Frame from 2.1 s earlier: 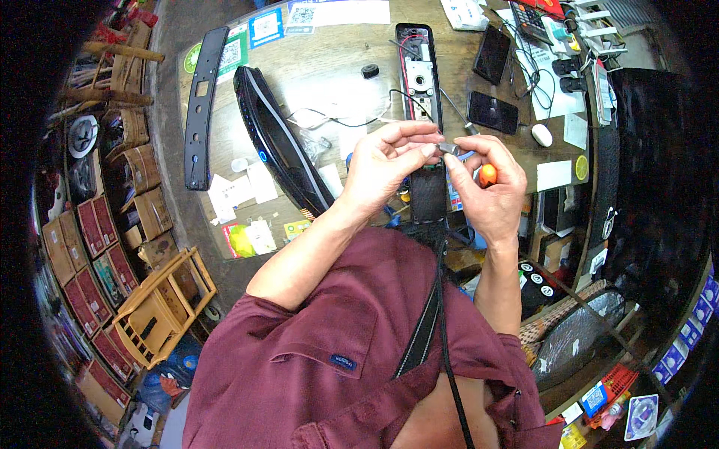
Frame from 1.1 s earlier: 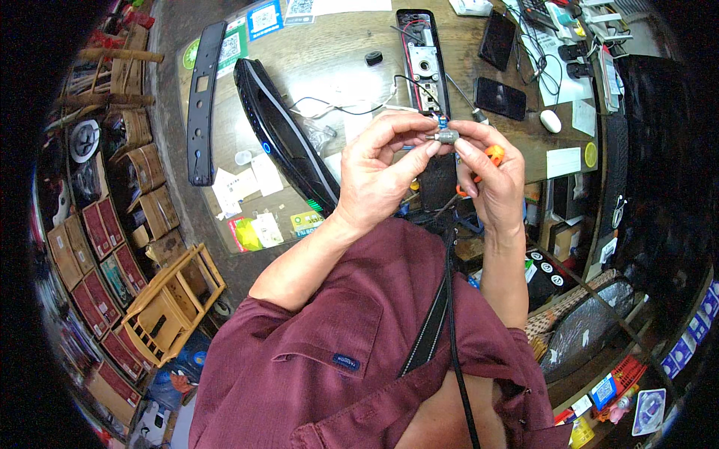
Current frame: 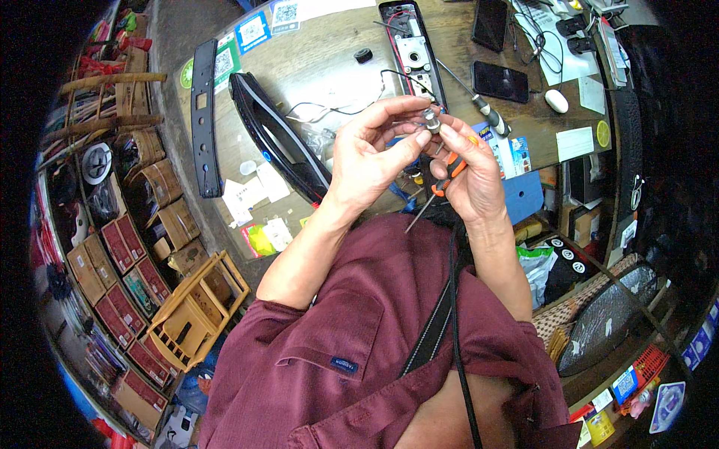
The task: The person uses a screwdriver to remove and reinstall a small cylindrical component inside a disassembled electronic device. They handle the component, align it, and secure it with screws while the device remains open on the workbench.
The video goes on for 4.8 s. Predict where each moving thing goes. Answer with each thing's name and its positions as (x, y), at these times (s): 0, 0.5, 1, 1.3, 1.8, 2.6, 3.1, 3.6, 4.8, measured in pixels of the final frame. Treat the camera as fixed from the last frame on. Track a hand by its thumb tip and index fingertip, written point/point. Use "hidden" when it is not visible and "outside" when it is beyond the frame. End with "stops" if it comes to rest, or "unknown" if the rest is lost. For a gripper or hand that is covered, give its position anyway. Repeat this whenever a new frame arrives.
small silver metal cylinder: (433, 121) (434, 120) (438, 125) (440, 131) (436, 139) (323, 90) (343, 86) (351, 71) (396, 110)
small orange and black screwdriver: (448, 177) (443, 180) (443, 186) (444, 194) (442, 202) (515, 167) (486, 109) (461, 99) hidden
left hand: (425, 139)/(423, 102) (430, 141)/(425, 102) (436, 146)/(431, 111) (440, 153)/(433, 118) (439, 163)/(433, 126) (313, 94)/(319, 82) (334, 85)/(334, 80) (344, 71)/(344, 65) (396, 122)/(387, 103)
right hand: (452, 129)/(434, 112) (457, 127)/(439, 117) (457, 132)/(435, 123) (460, 138)/(435, 129) (458, 146)/(434, 134) (522, 139)/(521, 123) (467, 108)/(464, 96) (448, 96)/(447, 85) (429, 124)/(426, 111)

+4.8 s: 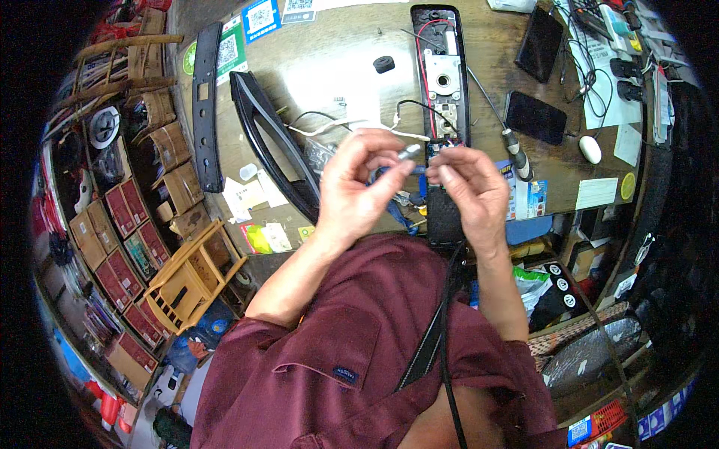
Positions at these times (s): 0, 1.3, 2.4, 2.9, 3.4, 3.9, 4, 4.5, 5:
small silver metal cylinder: (410, 150) (456, 86) (450, 86) (451, 85) (448, 85) stops
left hand: (406, 169)/(400, 146) (438, 103)/(448, 81) (437, 104)/(448, 81) (436, 103)/(447, 81) (440, 95)/(447, 80) (446, 87)/(444, 78) (446, 87)/(443, 78) (433, 95)/(440, 81) (434, 93)/(440, 79)
right hand: (444, 173)/(444, 155) (459, 93)/(464, 78) (451, 93)/(457, 81) (452, 95)/(453, 86) (469, 94)/(479, 76) (462, 92)/(468, 72) (461, 91)/(466, 72) (454, 94)/(456, 78) (453, 92)/(457, 80)

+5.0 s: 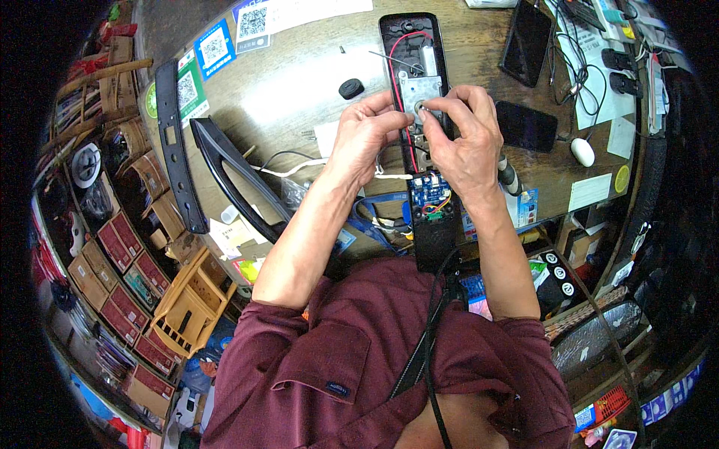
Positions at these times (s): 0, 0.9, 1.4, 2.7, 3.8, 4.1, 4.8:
large grey and white screwdriver: (504, 168) (509, 161) (537, 195) (504, 180) (488, 182) (482, 183) (491, 182)
left hand: (409, 118)/(416, 100) (418, 111)/(416, 96) (419, 116)/(417, 97) stops
right hand: (431, 116)/(434, 102) (505, 173)/(518, 157) (544, 215)/(555, 192) (529, 196)/(568, 198) (506, 228)/(541, 207) (500, 233)/(523, 221) (507, 228)/(537, 217)

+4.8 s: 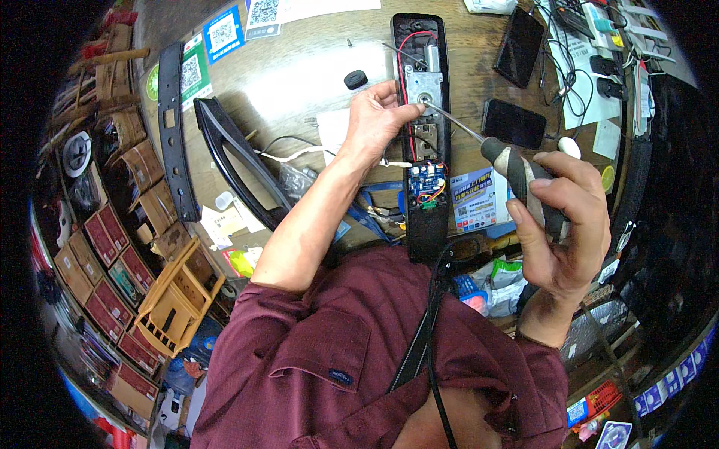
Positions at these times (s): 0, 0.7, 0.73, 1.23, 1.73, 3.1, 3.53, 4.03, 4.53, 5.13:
large grey and white screwdriver: (495, 152) (516, 146) (517, 148) (512, 153) (518, 147) (518, 153) (524, 148) (513, 137) (511, 131) (513, 131)
right hand: (507, 200)/(536, 183) (537, 182)/(579, 160) (538, 184)/(581, 163) (515, 204)/(559, 180) (534, 179)/(578, 165) (523, 201)/(565, 181) (534, 181)/(583, 162) (522, 174)/(561, 146) (510, 159)/(556, 135) (510, 156)/(565, 135)

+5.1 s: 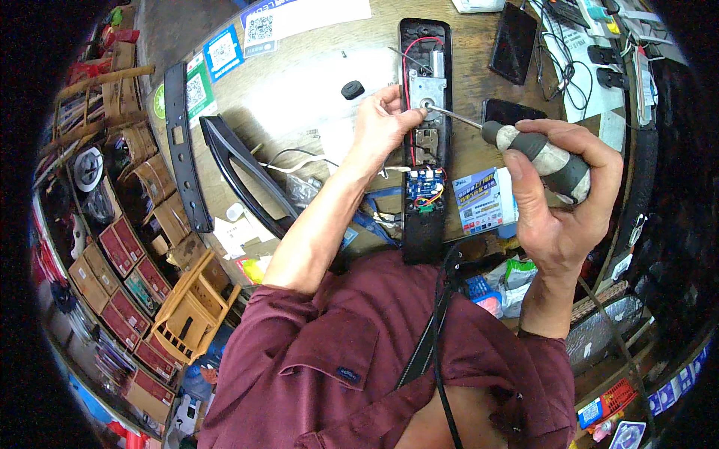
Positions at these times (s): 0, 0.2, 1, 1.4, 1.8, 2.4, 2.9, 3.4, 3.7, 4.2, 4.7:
small silver metal cylinder: (427, 103) (427, 103) (427, 103) (427, 103) (427, 103) (427, 103) (463, 101) (491, 141) (494, 173) (478, 171) (476, 164)
small silver metal cylinder: hidden hidden hidden hidden hidden hidden hidden hidden hidden (308, 147) (333, 167)
large grey and white screwdriver: (494, 132) (485, 137) (559, 143) (489, 166) stops
left hand: (424, 112)/(424, 96) (422, 113)/(421, 94) (415, 112)/(414, 93) (404, 114)/(407, 95) (406, 111)/(407, 88) (402, 104)/(405, 91) (400, 95)/(405, 98) (403, 106)/(400, 84) (407, 210)/(405, 209) (304, 149)/(303, 140) (276, 175)/(274, 168)
right hand: (497, 158)/(552, 131) (488, 169)/(539, 139) (571, 184)/(603, 185) (480, 192)/(492, 191) (480, 179)/(489, 175) (420, 115)/(427, 92) (467, 110)/(464, 93) (500, 149)/(488, 124) (503, 178)/(498, 155) (475, 172)/(479, 164) (472, 165)/(481, 154)

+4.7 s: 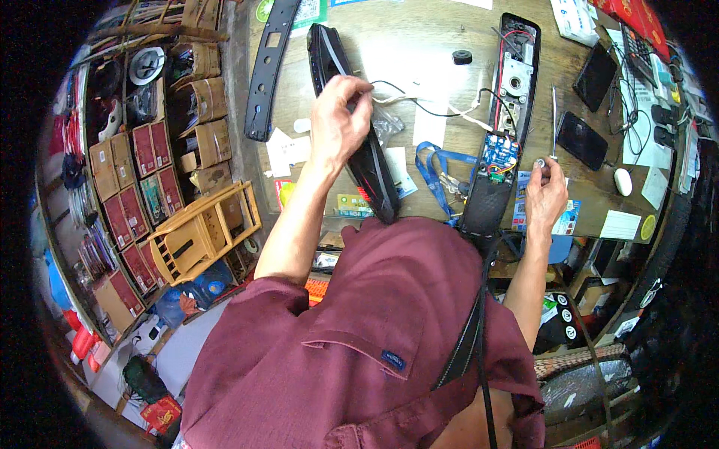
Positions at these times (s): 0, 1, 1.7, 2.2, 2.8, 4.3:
small silver metal cylinder: (434, 104) (497, 166) (516, 215) (512, 228) (509, 235) (503, 242)
left hand: (372, 96)/(373, 88) (483, 163)/(495, 140) (501, 219)/(513, 189) (499, 241)/(512, 213) (489, 240)/(500, 222) (488, 261)/(498, 233)
right hand: (538, 165)/(547, 159) (518, 207)/(526, 190) (514, 233)/(536, 218) (513, 245)/(529, 225) (502, 249)/(523, 229) (511, 252)/(514, 219)

